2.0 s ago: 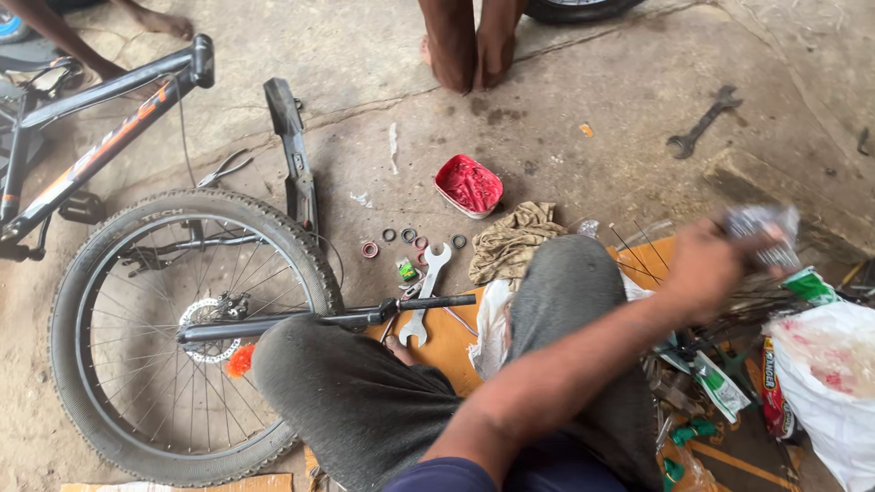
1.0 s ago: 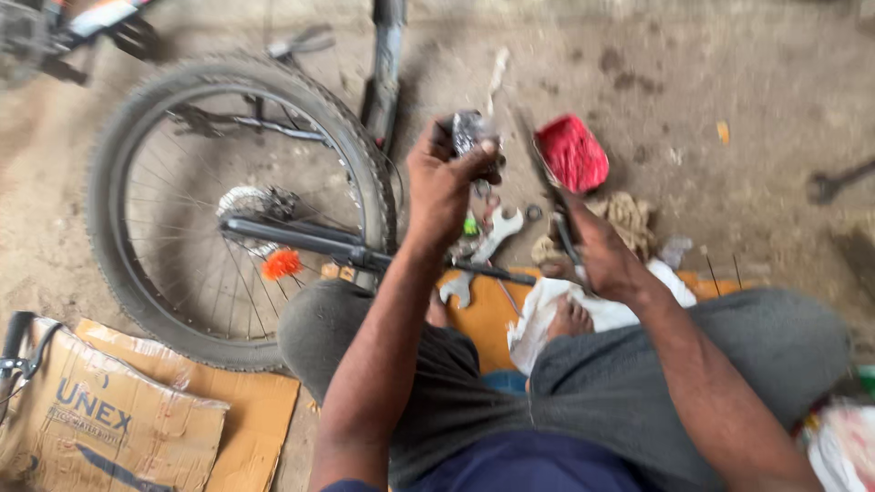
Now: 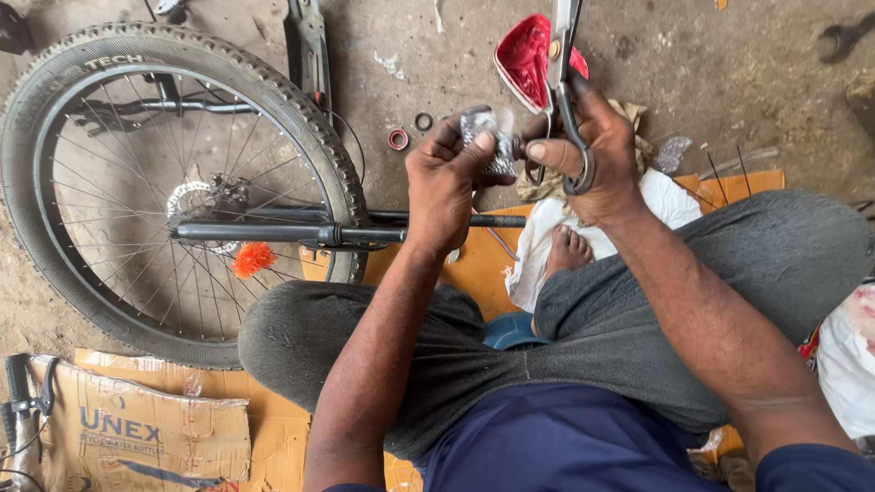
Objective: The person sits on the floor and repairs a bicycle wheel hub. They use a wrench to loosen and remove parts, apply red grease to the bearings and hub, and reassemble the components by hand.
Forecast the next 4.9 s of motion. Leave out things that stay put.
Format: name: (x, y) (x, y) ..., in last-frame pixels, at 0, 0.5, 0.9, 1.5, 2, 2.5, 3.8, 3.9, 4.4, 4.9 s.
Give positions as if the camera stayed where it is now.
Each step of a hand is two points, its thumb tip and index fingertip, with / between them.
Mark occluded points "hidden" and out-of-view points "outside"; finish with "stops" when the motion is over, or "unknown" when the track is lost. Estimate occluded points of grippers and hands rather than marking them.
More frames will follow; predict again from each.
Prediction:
plastic packet of ball bearings: (488, 141) (490, 142) (467, 131) (459, 122) (455, 126) (454, 138) (528, 142) (539, 141) (553, 146) (533, 127)
black-handled scissors: (559, 85) (569, 82) (560, 89) (515, 156) (544, 128) (611, 154) (614, 162) stops
silver double-ended wrench: (460, 212) (460, 212) (460, 212) (460, 212) (460, 212) (460, 212) (460, 212) (460, 212) (496, 220) (466, 221)
red bearing cup ring: (488, 169) (488, 169) (488, 169) (488, 169) (488, 169) (488, 169) (488, 169) (488, 169) (488, 169) (493, 141)
left hand: (488, 138)/(490, 111) (503, 143)/(488, 104) (491, 132)/(479, 115) (469, 123)/(449, 88) (458, 124)/(450, 93) (428, 93)/(461, 111) (449, 166)/(442, 165) (452, 187)/(448, 184) (483, 213)/(482, 206) (453, 167)/(444, 153)
right hand: (536, 150)/(546, 75) (536, 141)/(561, 45) (531, 152)/(549, 60) (517, 252)/(525, 140) (537, 181)/(554, 123) (607, 185)/(618, 177) (531, 134)/(527, 136) (548, 131)/(542, 131) (566, 131)/(557, 132) (546, 107)/(533, 113)

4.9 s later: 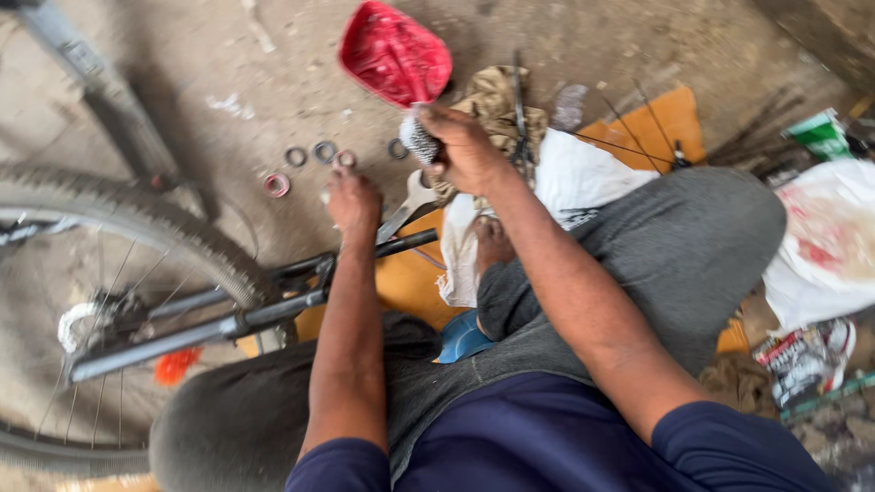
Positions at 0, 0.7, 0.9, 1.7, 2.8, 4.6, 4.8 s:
plastic packet of ball bearings: (418, 138) (410, 168) (412, 170) (412, 184) (373, 210) stops
red bearing cup ring: (363, 181) (341, 154) (342, 190) (321, 236) (322, 223) hidden (335, 218)
left hand: (362, 180)/(348, 168) (330, 152)/(340, 146) (314, 184)/(333, 185) (308, 223)/(329, 227) (314, 217)/(330, 225) (350, 212)/(353, 206) (318, 210)/(339, 213)
right hand: (424, 112)/(414, 121) (411, 144)/(405, 158) (414, 148)/(406, 161) (412, 162)/(412, 173) (374, 193)/(376, 204) (381, 202)/(374, 200) (370, 200)/(365, 199)

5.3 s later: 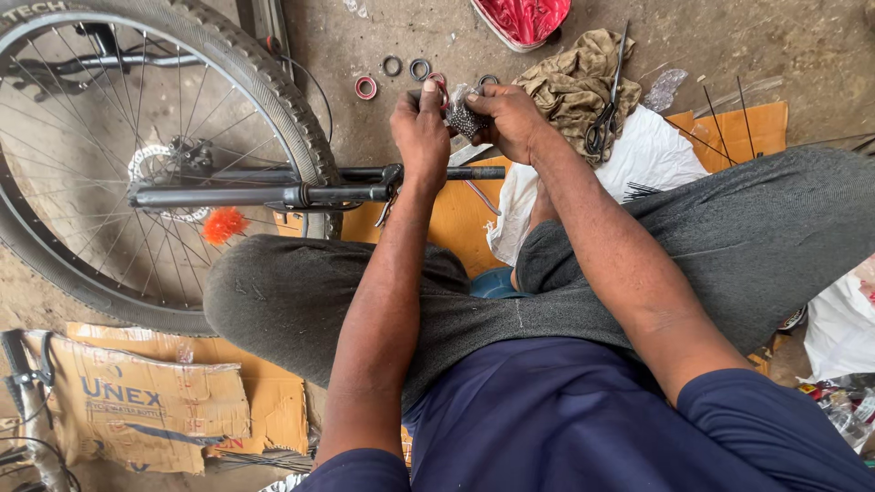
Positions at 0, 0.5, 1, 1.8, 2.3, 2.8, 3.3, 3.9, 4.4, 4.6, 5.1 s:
plastic packet of ball bearings: (463, 112) (466, 115) (531, 96) (517, 100) (518, 104) (519, 109) (522, 115) stops
red bearing cup ring: (439, 93) (438, 96) (442, 85) (455, 88) (460, 88) (472, 128) (473, 126) (469, 131) (472, 135) (471, 135) (460, 130)
small bunch of loose steel balls: hidden hidden hidden hidden (534, 102) (485, 114) (478, 117) (471, 120) (480, 121) (479, 125) (478, 138)
left hand: (428, 80)/(439, 100) (429, 80)/(440, 102) (431, 77)/(444, 90) (449, 79)/(458, 94) (443, 86)/(454, 89) (457, 121)/(470, 130) (464, 123)/(472, 126) (462, 130)/(470, 130) (465, 138)/(470, 135) (464, 139)/(468, 136) (444, 126)/(456, 130)
right hand: (469, 94)/(463, 104) (467, 98)/(462, 106) (532, 88)/(534, 86) (521, 105)/(530, 95) (544, 73)/(532, 71) (515, 97)/(476, 94) (516, 102)/(465, 93) (516, 100)/(456, 98) (494, 104)/(469, 98) (484, 109)/(467, 99) (498, 105)/(475, 99)

